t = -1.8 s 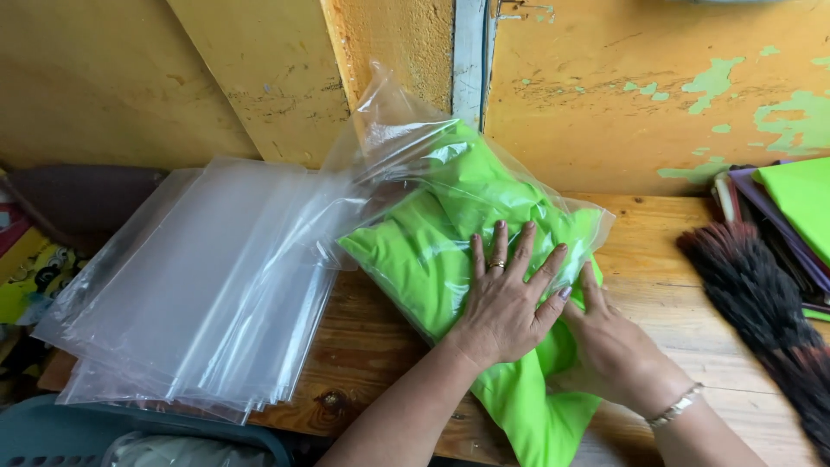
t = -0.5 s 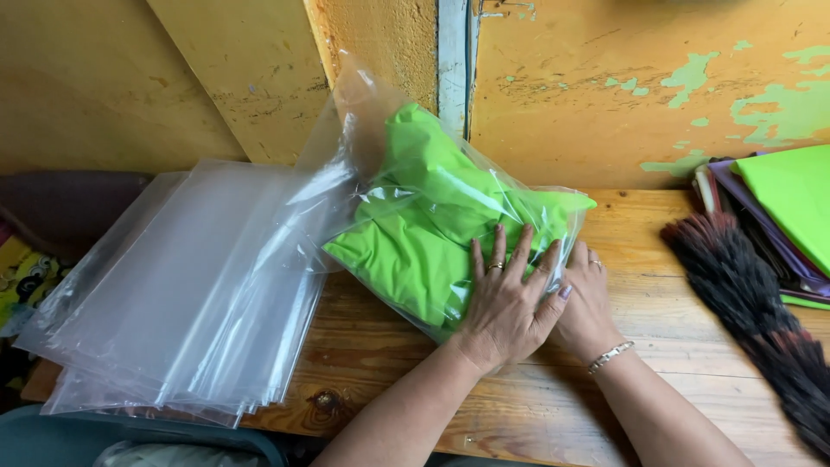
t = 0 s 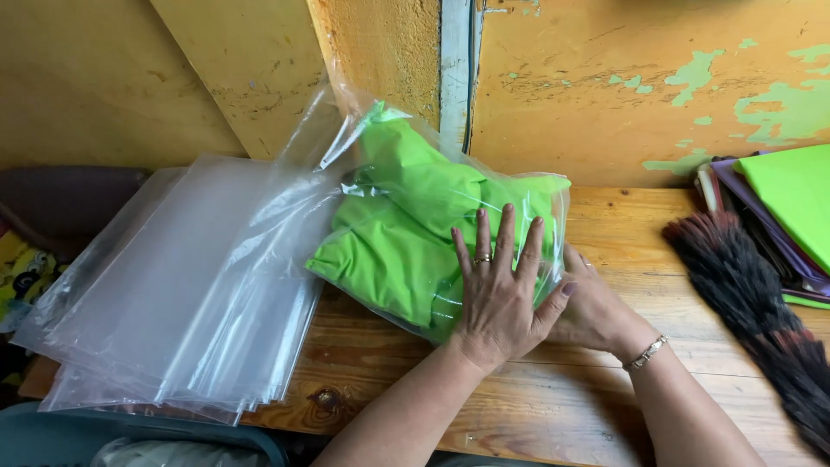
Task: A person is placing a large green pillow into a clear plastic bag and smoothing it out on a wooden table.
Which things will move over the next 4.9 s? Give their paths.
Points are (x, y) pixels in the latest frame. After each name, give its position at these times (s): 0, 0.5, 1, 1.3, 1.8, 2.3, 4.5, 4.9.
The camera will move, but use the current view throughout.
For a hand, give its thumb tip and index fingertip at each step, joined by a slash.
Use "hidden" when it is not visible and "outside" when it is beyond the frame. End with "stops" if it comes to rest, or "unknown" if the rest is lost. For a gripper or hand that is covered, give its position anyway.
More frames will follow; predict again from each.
green pillow: (438, 231) (470, 246) (527, 312) (514, 300) (478, 276) (514, 308) (527, 286) (502, 249)
clear plastic bag: (425, 218) (453, 233) (505, 293) (495, 283) (478, 273) (507, 284) (510, 266) (499, 255)
left hand: (571, 287)/(541, 219) (580, 289)/(588, 261) (662, 360)/(655, 277) (643, 350)/(634, 275) (631, 327)/(615, 258) (552, 236)/(553, 208) (650, 315)/(636, 249) (648, 321)/(621, 259)
right hand: (540, 295)/(546, 275) (581, 317)/(589, 301) (615, 455)/(628, 402) (568, 438)/(554, 370) unknown

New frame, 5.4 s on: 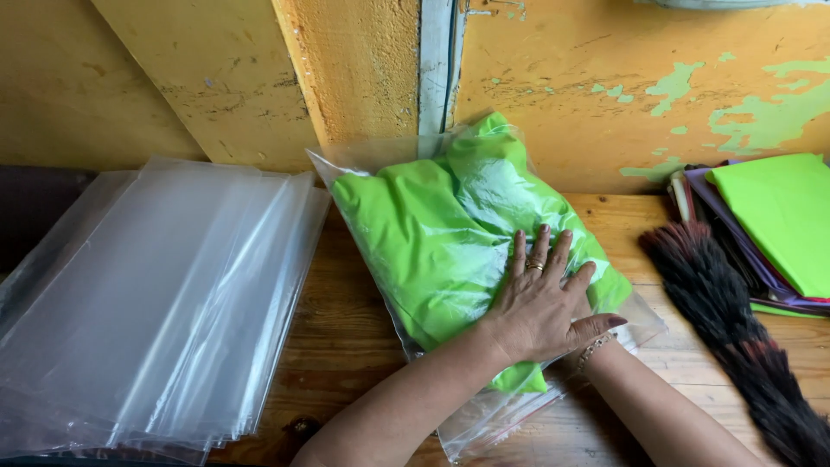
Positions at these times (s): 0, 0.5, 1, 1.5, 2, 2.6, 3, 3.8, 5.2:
green pillow: (473, 246) (461, 226) (478, 266) (485, 268) (483, 272) (498, 298) (500, 305) (494, 300) (519, 326)
clear plastic bag: (477, 272) (482, 274) (485, 273) (486, 278) (479, 265) (495, 292) (497, 299) (492, 296) (519, 317)
left hand: (620, 321)/(591, 264) (623, 318)/(595, 270) (552, 235)/(528, 199) (509, 227)/(492, 192) (505, 234)/(487, 193) (547, 292)/(530, 247) (529, 261)/(525, 230) (515, 263)/(488, 217) (518, 263)/(481, 214)

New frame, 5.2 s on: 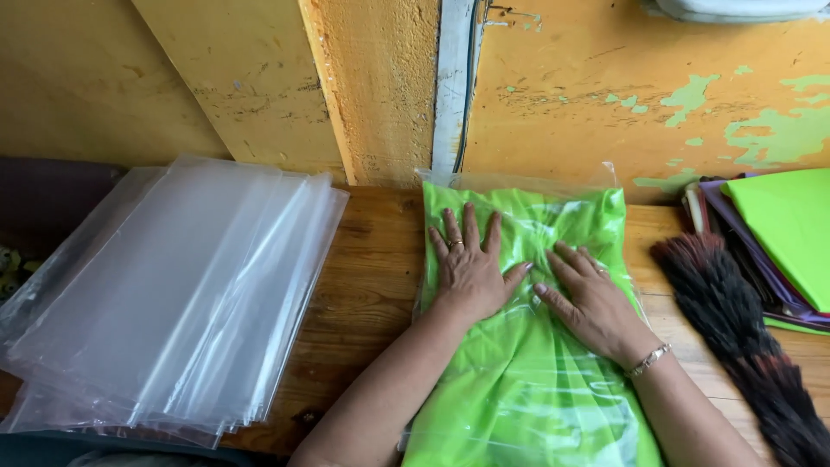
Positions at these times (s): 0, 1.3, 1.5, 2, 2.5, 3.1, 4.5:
left hand: (530, 268)/(495, 219) (530, 271)/(511, 233) stops
right hand: (531, 288)/(547, 255) (561, 268)/(590, 230) (565, 268)/(587, 233) (554, 273)/(568, 251) (551, 278)/(571, 259) (549, 280)/(574, 259) (548, 288)/(567, 258)

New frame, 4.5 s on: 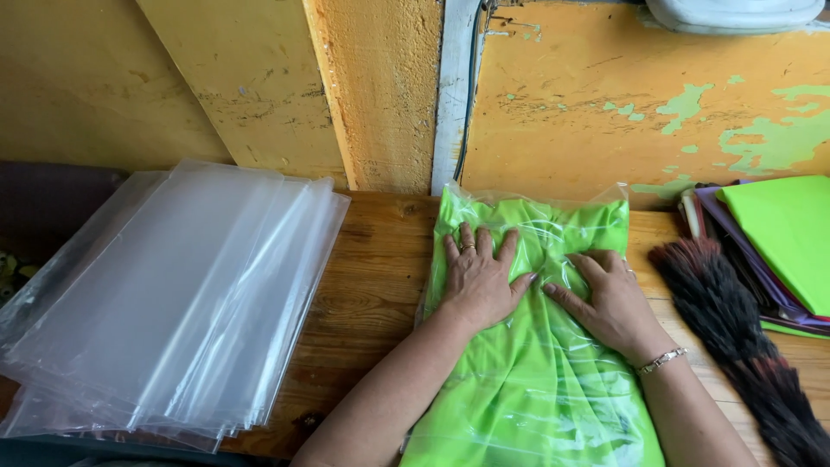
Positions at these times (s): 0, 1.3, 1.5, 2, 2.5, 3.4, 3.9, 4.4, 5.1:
left hand: (533, 275)/(512, 233) (551, 283)/(532, 236) (555, 285)/(533, 233) (554, 288)/(535, 241) stops
right hand: (548, 291)/(566, 261) (546, 281)/(573, 239) (550, 282)/(571, 250) (550, 285)/(573, 259) (545, 286)/(572, 245) stops

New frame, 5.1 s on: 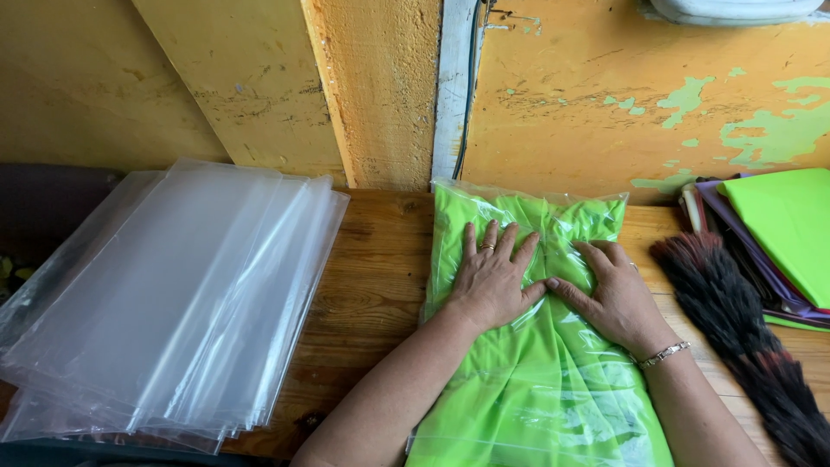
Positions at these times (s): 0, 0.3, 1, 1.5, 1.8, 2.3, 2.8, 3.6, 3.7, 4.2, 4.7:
green pillow: (536, 335) (535, 335) (535, 335) (541, 335) (542, 334) (545, 340) (537, 344) (549, 341) (553, 339) (546, 344) (545, 342)
clear plastic bag: (534, 328) (534, 328) (534, 329) (540, 326) (541, 326) (544, 332) (535, 336) (548, 333) (552, 331) (545, 335) (543, 332)
left hand: (553, 282)/(534, 238) (554, 282)/(534, 237) (549, 280)/(533, 242) (560, 279)/(535, 235) (557, 280)/(506, 219) (563, 293)/(521, 240) (552, 300)/(516, 242) (550, 279)/(513, 230) (550, 273)/(511, 222) (540, 269)/(510, 239) (540, 264)/(504, 226)
right hand: (548, 281)/(573, 243) (547, 283)/(576, 237) (559, 267)/(563, 237) (568, 264)/(573, 233) (596, 248)/(627, 211) (575, 259)/(591, 240) (548, 281)/(553, 257) (585, 265)/(602, 233) (592, 255)/(624, 218) (579, 269)/(590, 243) (564, 272)/(593, 227)

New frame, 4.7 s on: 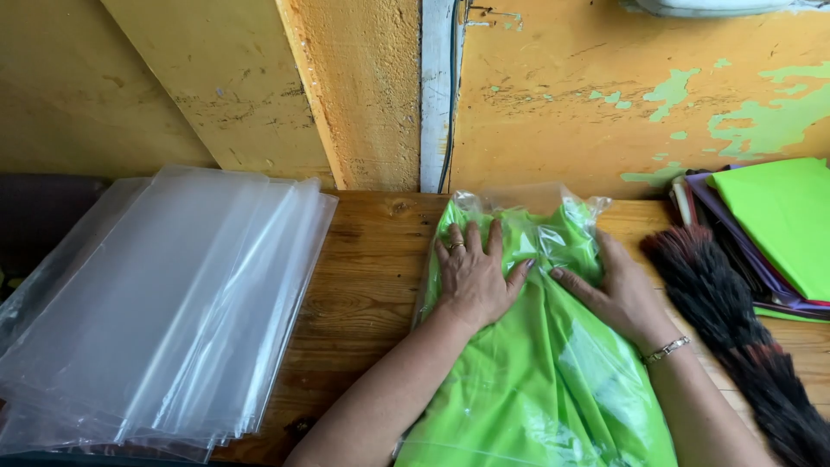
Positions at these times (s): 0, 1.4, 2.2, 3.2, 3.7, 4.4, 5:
left hand: (530, 263)/(493, 225) (515, 249)/(482, 222) (519, 251)/(489, 243) (516, 252)/(486, 230) (517, 253)/(489, 246) (520, 252)/(492, 224) (519, 252)/(491, 226)
right hand: (554, 270)/(583, 224) (553, 272)/(590, 230) (561, 275)/(588, 233) (556, 274)/(594, 229) (566, 283)/(588, 242) (571, 276)/(597, 233) (568, 277)/(594, 246)

